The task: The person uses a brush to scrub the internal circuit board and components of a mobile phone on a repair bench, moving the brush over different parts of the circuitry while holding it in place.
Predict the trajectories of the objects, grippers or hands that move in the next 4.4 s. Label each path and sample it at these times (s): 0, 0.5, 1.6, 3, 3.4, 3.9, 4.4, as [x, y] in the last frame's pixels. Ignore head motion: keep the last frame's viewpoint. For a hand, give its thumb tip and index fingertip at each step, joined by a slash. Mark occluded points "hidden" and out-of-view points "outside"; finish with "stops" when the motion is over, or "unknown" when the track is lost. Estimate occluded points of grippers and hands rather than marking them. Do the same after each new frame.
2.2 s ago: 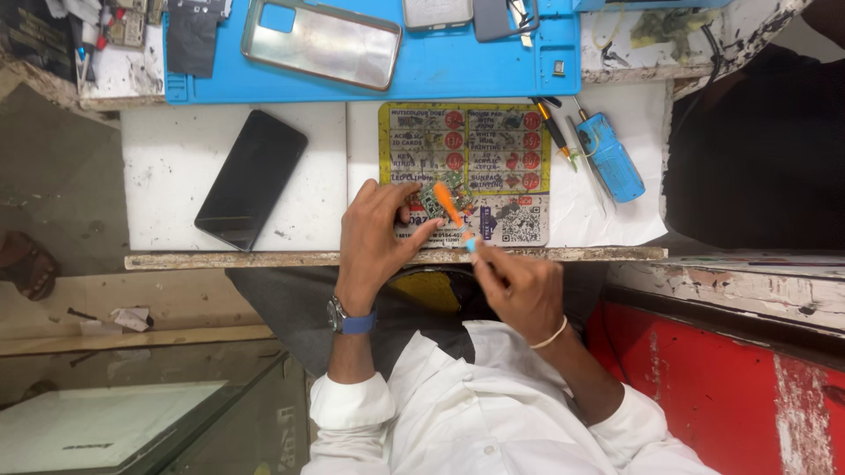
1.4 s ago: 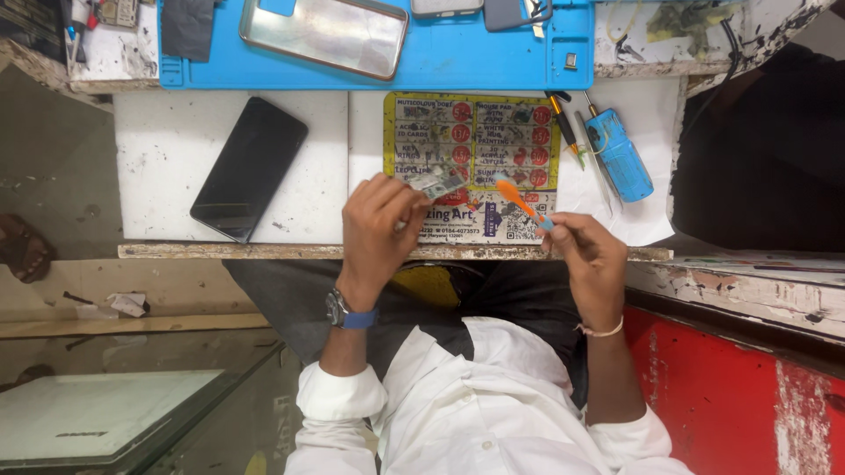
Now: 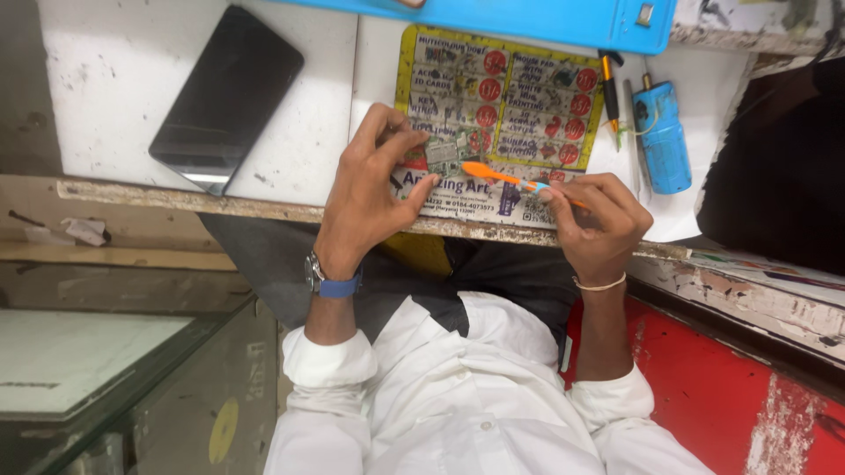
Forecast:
right hand: [548, 188]/[557, 181] [548, 194]/[558, 195] [549, 195]/[566, 197] [552, 189]/[564, 190] [543, 200]/[555, 198] [550, 196]/[557, 196] [542, 197]/[546, 181]

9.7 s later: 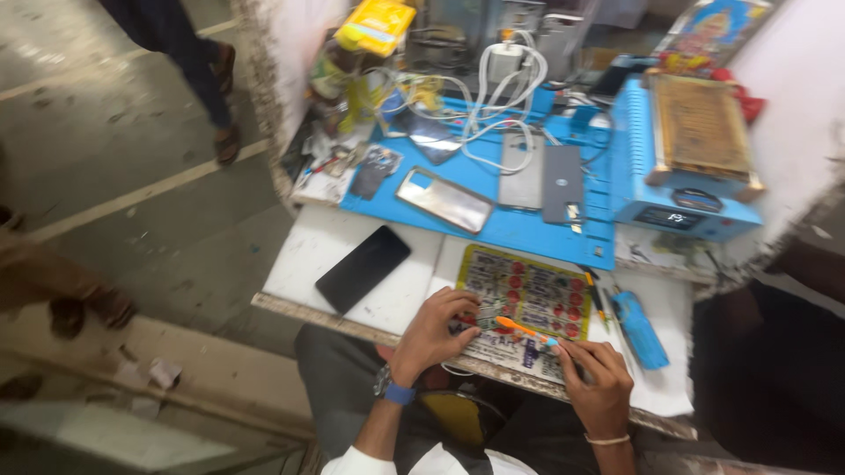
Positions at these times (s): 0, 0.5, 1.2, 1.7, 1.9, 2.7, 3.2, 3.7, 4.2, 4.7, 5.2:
right hand: [557, 342]/[562, 333] [552, 345]/[556, 335] [541, 351]/[548, 340] [545, 354]/[539, 334] [554, 350]/[549, 328] [555, 343]/[559, 334] [549, 347]/[554, 338] [550, 350]/[552, 340] [548, 353]/[551, 345] [553, 348]/[555, 340] [550, 351]/[549, 338]

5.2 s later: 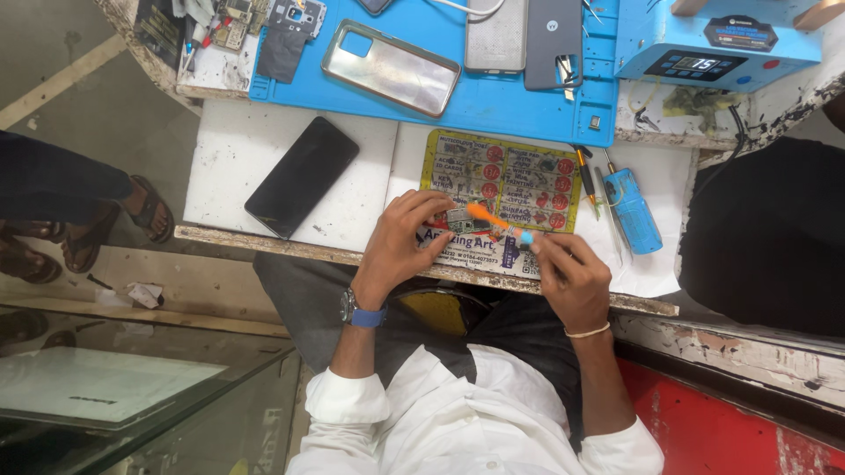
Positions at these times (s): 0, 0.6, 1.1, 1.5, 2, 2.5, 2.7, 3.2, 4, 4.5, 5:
orange and blue toothbrush: [515, 232] [508, 238] [498, 244] [500, 245] [514, 248] [505, 249] [512, 244] [535, 235] [531, 236] [518, 236] [508, 236]
left hand: [450, 238]/[453, 205] [447, 238]/[454, 198] [444, 238]/[453, 197] [446, 242]/[455, 196] [447, 238]/[453, 192] [434, 223]/[451, 190] [439, 221]/[453, 188] [447, 222]/[458, 191] [457, 222]/[465, 193] [456, 220]/[464, 193] [450, 221]/[459, 194]
right hand: [537, 245]/[536, 232] [532, 249]/[532, 240] [517, 260]/[514, 240] [520, 256]/[519, 240] [534, 262]/[533, 245] [528, 258]/[527, 245] [533, 253]/[535, 237] [552, 240]/[554, 232] [554, 243]/[555, 231] [545, 244]/[546, 234] [532, 246]/[534, 236]

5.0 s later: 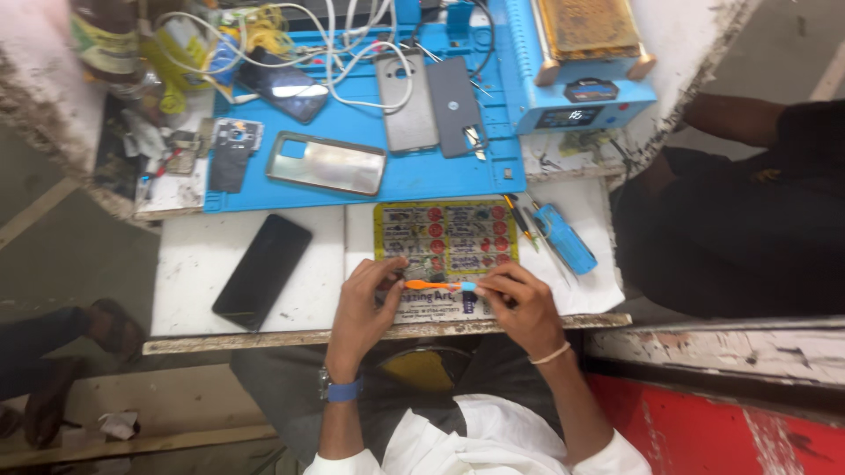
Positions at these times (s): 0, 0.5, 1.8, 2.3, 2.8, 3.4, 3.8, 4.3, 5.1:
orange and blue toothbrush: [457, 286] [460, 283] [453, 292] [463, 286] [442, 302] [467, 297] [465, 292] [459, 298] [466, 290]
phone circuit board: [419, 273] [416, 277] [407, 286] [406, 287] [409, 291] [411, 293] [415, 290] [413, 284] [420, 280]
left hand: [401, 284]/[403, 260] [396, 286]/[400, 261] [389, 296]/[396, 268] [399, 314]/[391, 275] [397, 313]/[398, 278] [401, 312]/[399, 282] [400, 309]/[400, 279] [397, 297]/[404, 266] [396, 293]/[407, 266]
right hand: [480, 290]/[479, 281] [480, 290]/[479, 279] [484, 294]/[479, 282] [482, 288]/[479, 275] [466, 302]/[464, 291] [485, 297]/[481, 283] [485, 296]/[484, 285] [486, 298]/[482, 287] [492, 294]/[490, 286]

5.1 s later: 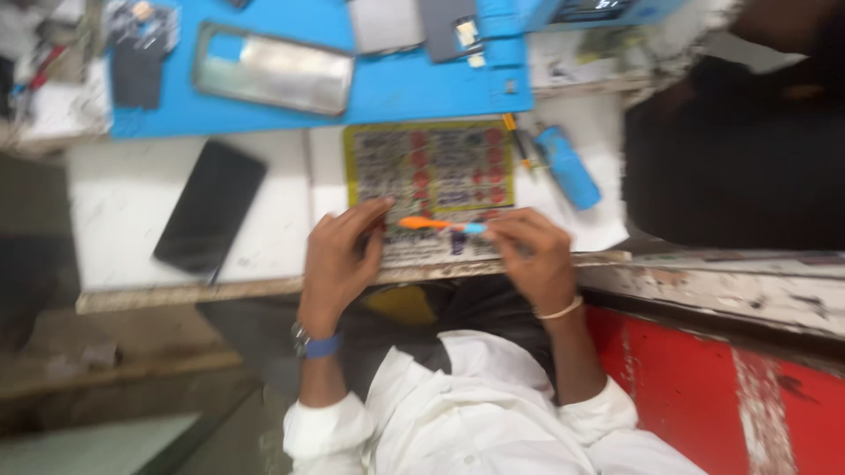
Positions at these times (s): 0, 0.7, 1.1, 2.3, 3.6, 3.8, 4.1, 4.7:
orange and blue toothbrush: [461, 227] [448, 235] [472, 234] [443, 231] [474, 225] [452, 223] [481, 218] [452, 219]
right hand: [490, 231]/[489, 222] [479, 239]/[479, 227] [496, 239]/[496, 227] [472, 237]/[470, 224] [497, 232]/[496, 219] [479, 230]/[479, 219] [507, 223]/[506, 213] [482, 226]/[480, 212]

